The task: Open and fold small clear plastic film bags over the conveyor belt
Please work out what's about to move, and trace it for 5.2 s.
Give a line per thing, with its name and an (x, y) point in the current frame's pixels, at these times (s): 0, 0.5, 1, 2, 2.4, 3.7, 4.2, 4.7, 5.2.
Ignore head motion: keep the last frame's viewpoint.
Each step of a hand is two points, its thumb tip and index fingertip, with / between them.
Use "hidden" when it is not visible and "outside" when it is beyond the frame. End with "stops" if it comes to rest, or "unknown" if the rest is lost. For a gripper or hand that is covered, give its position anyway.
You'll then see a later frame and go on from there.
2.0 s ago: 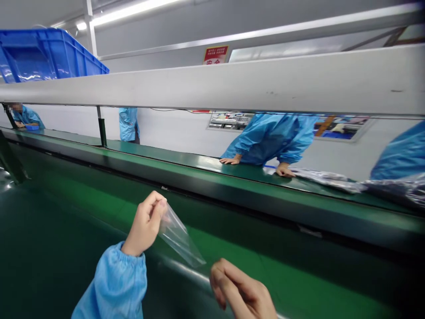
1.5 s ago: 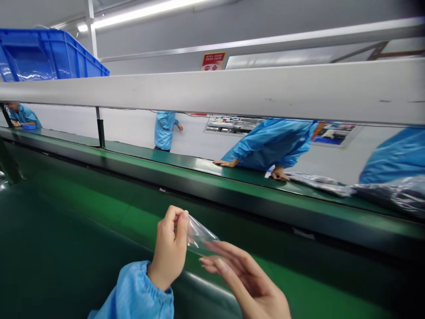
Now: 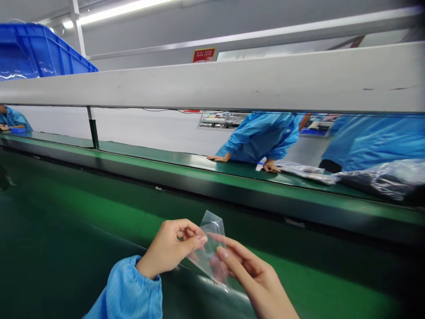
small clear plastic bag: (211, 248) (216, 267) (221, 271) (228, 270) (227, 273) (225, 265) (223, 274) (218, 277) (222, 277)
left hand: (208, 240)/(203, 242) (217, 243)/(212, 238) (219, 246)/(217, 242) (217, 234)/(223, 245) (225, 245)/(220, 251) (213, 242)/(216, 256) (221, 250)/(223, 264) (221, 248)/(221, 260) (210, 245)/(218, 260)
right hand: (218, 247)/(203, 237) (221, 252)/(209, 235) (227, 254)/(215, 251) (238, 262)/(223, 265) (237, 257)/(224, 266) (232, 257)/(229, 260) unknown

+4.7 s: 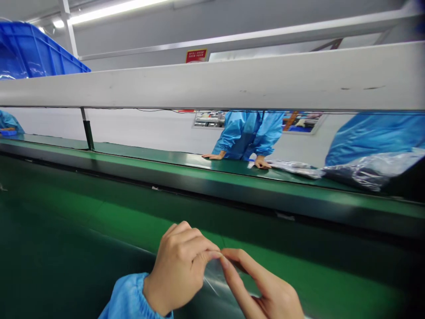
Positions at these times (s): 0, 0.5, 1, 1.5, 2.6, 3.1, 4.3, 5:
small clear plastic bag: (214, 275) (217, 274) (188, 238) (199, 248) (219, 249) (215, 244) (218, 226) (205, 226)
left hand: (216, 245)/(216, 257) (206, 243)/(213, 257) (169, 216)/(178, 227) (184, 223)/(189, 236) (201, 234)/(211, 230) (197, 229)/(200, 225) (197, 221)/(188, 214) (191, 217)/(176, 208)

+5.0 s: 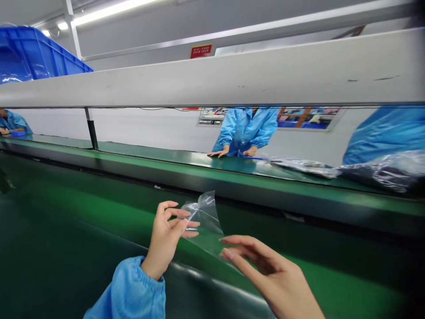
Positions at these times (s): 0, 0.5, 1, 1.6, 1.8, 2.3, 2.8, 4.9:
small clear plastic bag: (205, 225) (211, 244) (210, 231) (219, 236) (220, 240) (223, 251) (212, 252) (201, 258)
left hand: (191, 216)/(176, 206) (199, 224)/(188, 219) (201, 234)/(191, 209) (193, 234)/(198, 211) (196, 236)/(200, 212) (197, 232)/(204, 220) (194, 239)/(207, 234) (211, 251)/(211, 259)
right hand: (227, 249)/(225, 246) (209, 263)/(208, 225) (219, 245)/(224, 217) (228, 242)/(236, 217) (231, 238)/(251, 213) (227, 240)/(248, 217) (232, 245)/(222, 237) (218, 255)/(213, 259)

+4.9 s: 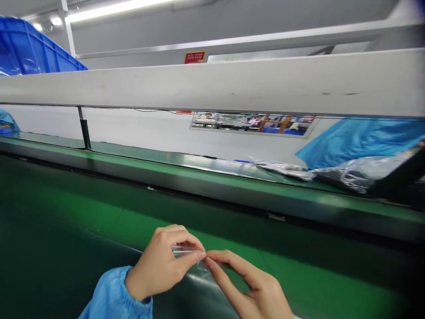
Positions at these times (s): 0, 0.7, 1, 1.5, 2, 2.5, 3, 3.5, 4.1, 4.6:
small clear plastic bag: (194, 261) (203, 287) (192, 288) (190, 286) (202, 295) (173, 251) (179, 237) (204, 254) (206, 249) (206, 243)
left hand: (203, 253)/(204, 260) (197, 246)/(191, 255) (185, 232)/(183, 244) (191, 245)/(188, 253) (202, 254)/(188, 265) (162, 210)/(160, 222) (159, 205)/(159, 209) (184, 232)/(184, 224) (182, 231)/(182, 218) (177, 230)/(180, 216)
right hand: (210, 257)/(205, 261) (213, 271)/(207, 282) (199, 259)/(202, 283) (193, 256)/(194, 274) (198, 259)/(203, 278) (195, 280)/(196, 294) (207, 254)/(207, 229) (227, 241)/(227, 230) (220, 239)/(211, 238) (223, 238)/(216, 238)

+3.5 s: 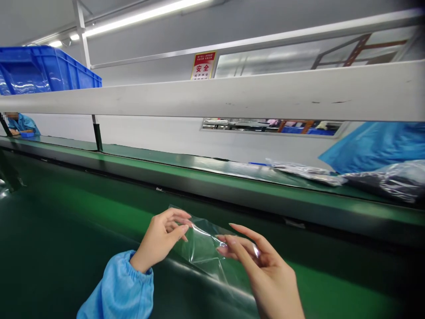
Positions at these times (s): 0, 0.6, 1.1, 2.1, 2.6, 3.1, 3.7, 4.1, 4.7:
small clear plastic bag: (207, 248) (210, 243) (210, 239) (206, 248) (200, 284) (214, 266) (210, 257) (201, 248) (200, 241)
left hand: (189, 227)/(189, 221) (187, 226)/(187, 215) (182, 226)/(186, 213) (186, 228)/(190, 227) (190, 221)/(183, 253) (201, 243)/(196, 251) (208, 248)/(197, 259) (196, 238)/(188, 249) (194, 234)/(184, 244)
right hand: (229, 236)/(232, 229) (222, 234)/(215, 235) (225, 234)/(221, 236) (221, 234)/(220, 236) (213, 247)/(210, 258) (223, 244)/(212, 239) (225, 248)/(216, 249) (212, 244)/(209, 245) (208, 241)/(206, 242)

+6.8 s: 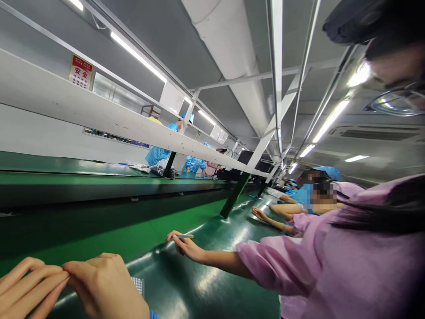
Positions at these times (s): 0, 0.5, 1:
right hand: (65, 282)/(66, 276) (67, 272)/(65, 265) (83, 258)/(75, 269)

